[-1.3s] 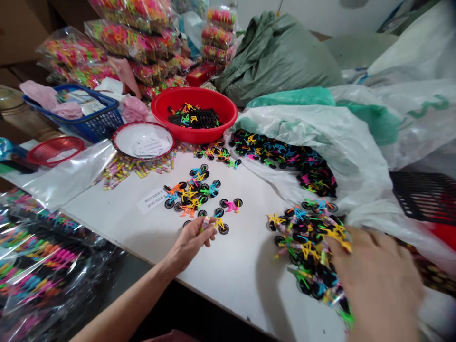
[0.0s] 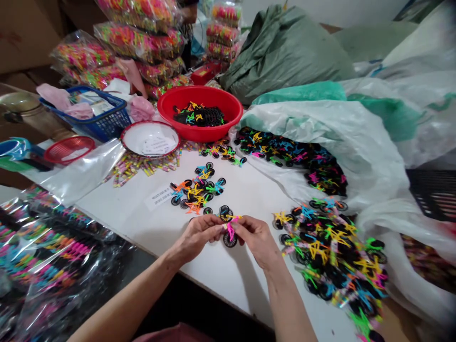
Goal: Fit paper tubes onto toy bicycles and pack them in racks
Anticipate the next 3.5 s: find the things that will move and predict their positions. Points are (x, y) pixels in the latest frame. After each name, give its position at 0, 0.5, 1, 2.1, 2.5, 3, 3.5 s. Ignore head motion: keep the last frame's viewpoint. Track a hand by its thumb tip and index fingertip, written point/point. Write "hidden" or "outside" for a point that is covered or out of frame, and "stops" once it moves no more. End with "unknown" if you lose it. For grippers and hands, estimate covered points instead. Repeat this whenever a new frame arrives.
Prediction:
pink toy bicycle with yellow handlebars: (230, 231) (224, 241) (343, 240) stops
blue toy bicycle with green handlebars: (214, 186) (214, 186) (214, 186) (231, 193) (231, 216) (229, 224) hidden
bunch of colorful paper tubes: (219, 226) (213, 234) hidden (190, 179) (213, 213) (214, 227) (204, 214)
left hand: (223, 227)/(225, 228) (223, 236)/(221, 240) (202, 197)/(208, 189) (189, 180)/(191, 181) (222, 218)/(222, 217) (225, 226)/(217, 235) (206, 216)/(209, 215)
right hand: (231, 224)/(231, 233) (223, 231)/(226, 241) (274, 192)/(267, 185) (236, 187)/(236, 191) (230, 212)/(231, 219) (229, 220)/(230, 229) unknown

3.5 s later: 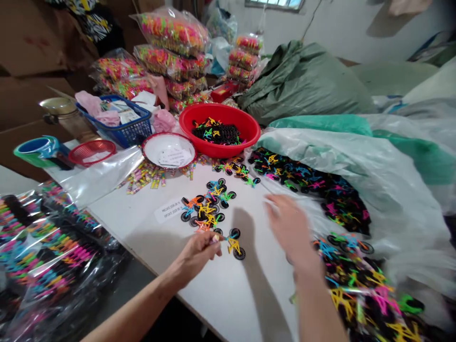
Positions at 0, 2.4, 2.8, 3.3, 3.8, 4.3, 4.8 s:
green toy bicycle with orange handlebars: (251, 181) (251, 181) (251, 181) (240, 189) (246, 209) (253, 234) (241, 252)
yellow toy bicycle: hidden hidden hidden (229, 187) (236, 197) stops
bunch of colorful paper tubes: hidden hidden (160, 177) (189, 193) (231, 216) (232, 232) (223, 243)
left hand: (220, 240)/(221, 239) (159, 180)/(162, 178) (165, 183)/(172, 179) (196, 194)/(197, 194) (249, 220)/(243, 220) (244, 237)/(242, 235) (239, 251)/(230, 254)

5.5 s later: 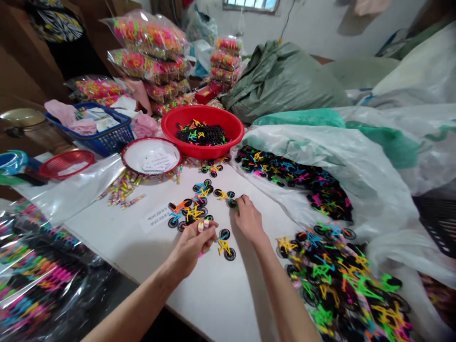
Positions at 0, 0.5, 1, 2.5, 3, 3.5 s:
green toy bicycle with blue handlebars: (233, 202) (223, 211) (220, 203) hidden hidden hidden
yellow toy bicycle: (224, 195) (202, 216) (202, 216) (201, 226) (199, 232) (196, 240)
bunch of colorful paper tubes: (204, 225) (207, 219) (191, 223) (180, 233) (179, 202) (186, 221)
left hand: (218, 227)/(218, 227) (219, 222)/(217, 218) (201, 220)/(204, 225) (191, 233)/(192, 231) (191, 201)/(199, 202) (204, 217)/(205, 213)
right hand: (238, 210)/(232, 202) (249, 222)/(244, 220) (217, 201)/(219, 203) (204, 215)/(208, 209) unknown

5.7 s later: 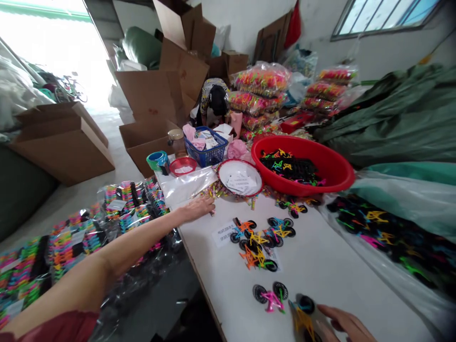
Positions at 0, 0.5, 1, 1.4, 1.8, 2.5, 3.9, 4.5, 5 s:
pink toy bicycle with green handlebars: (296, 208) (296, 208) (296, 208) (298, 207) (319, 240) (353, 274) hidden hidden hidden
green toy bicycle with pink handlebars: hidden hidden hidden hidden hidden hidden (319, 234) (319, 252) (307, 286)
bunch of colorful paper tubes: hidden hidden (219, 205) (223, 214) (265, 237) (290, 274) (293, 279) (278, 263) (272, 268)
left hand: (211, 210)/(213, 213) (202, 203)/(207, 205) (218, 210)/(221, 213) (231, 219)/(233, 216) (276, 244)/(277, 243) (312, 286)/(306, 282) (310, 292)/(305, 288) (295, 271)/(291, 270) (291, 282)/(282, 275)

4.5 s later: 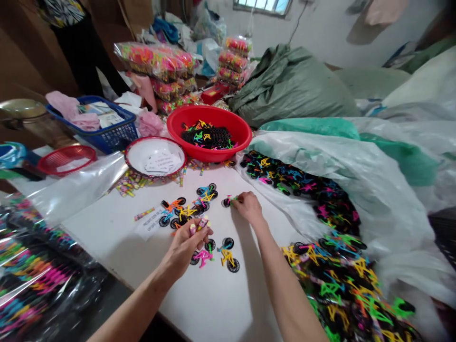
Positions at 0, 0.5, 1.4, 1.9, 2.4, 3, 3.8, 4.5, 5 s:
green toy bicycle with pink handlebars: (231, 201) (222, 232) (214, 266) (221, 260) hidden hidden hidden hidden hidden
yellow toy bicycle with pink handlebars: hidden (201, 205) (201, 205) (201, 205) (201, 205) (217, 216) (240, 258) (237, 279) (235, 272)
bunch of colorful paper tubes: (199, 226) (191, 234) (188, 246) (200, 253) (183, 235) (207, 217) (210, 252) (209, 264) (213, 268)
left hand: (211, 226)/(211, 226) (205, 238)/(202, 235) (207, 251)/(203, 250) (217, 251)/(212, 259) (190, 239)/(196, 233) (216, 214)/(220, 212) (227, 253)/(226, 252) (228, 266)/(227, 268) (233, 266)/(234, 268)
right hand: (236, 200)/(239, 200) (228, 225)/(230, 225) (216, 243)/(221, 251) (220, 242)/(221, 254) (254, 210)/(245, 203) (223, 220)/(218, 211) (241, 250)/(240, 239) (240, 271)/(236, 258) (241, 263)/(242, 257)

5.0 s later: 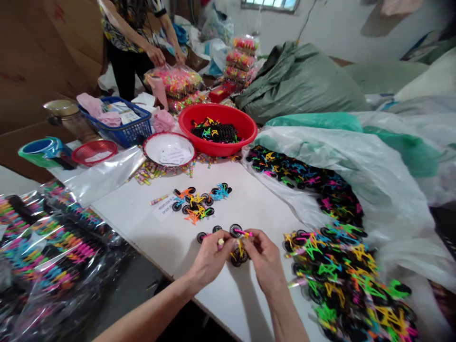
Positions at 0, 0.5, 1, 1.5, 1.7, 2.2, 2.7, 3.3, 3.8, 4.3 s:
blue toy bicycle: (222, 191) (216, 190) (219, 147) (213, 174) (220, 177) (223, 193) (225, 212) (240, 233) (238, 244) hidden
bunch of colorful paper tubes: (220, 242) (206, 225) (192, 206) (194, 177) (198, 182) (175, 188) (211, 220) (228, 231) (223, 242) hidden
left hand: (237, 240)/(238, 244) (213, 228)/(212, 211) (196, 209)/(201, 210) (207, 175)/(207, 173) (208, 182)/(210, 185) (192, 186)/(190, 189) (218, 203)/(222, 211) (234, 230)/(233, 228) (234, 244)/(235, 244) (157, 198)/(164, 195)
right hand: (245, 237)/(245, 235) (225, 186)/(216, 179) (219, 146)/(225, 149) (216, 168)/(218, 171) (224, 171)/(222, 175) (223, 179)/(226, 182) (228, 213)/(225, 207) (241, 226)/(242, 235) (237, 236)/(243, 249) (248, 204)/(249, 200)

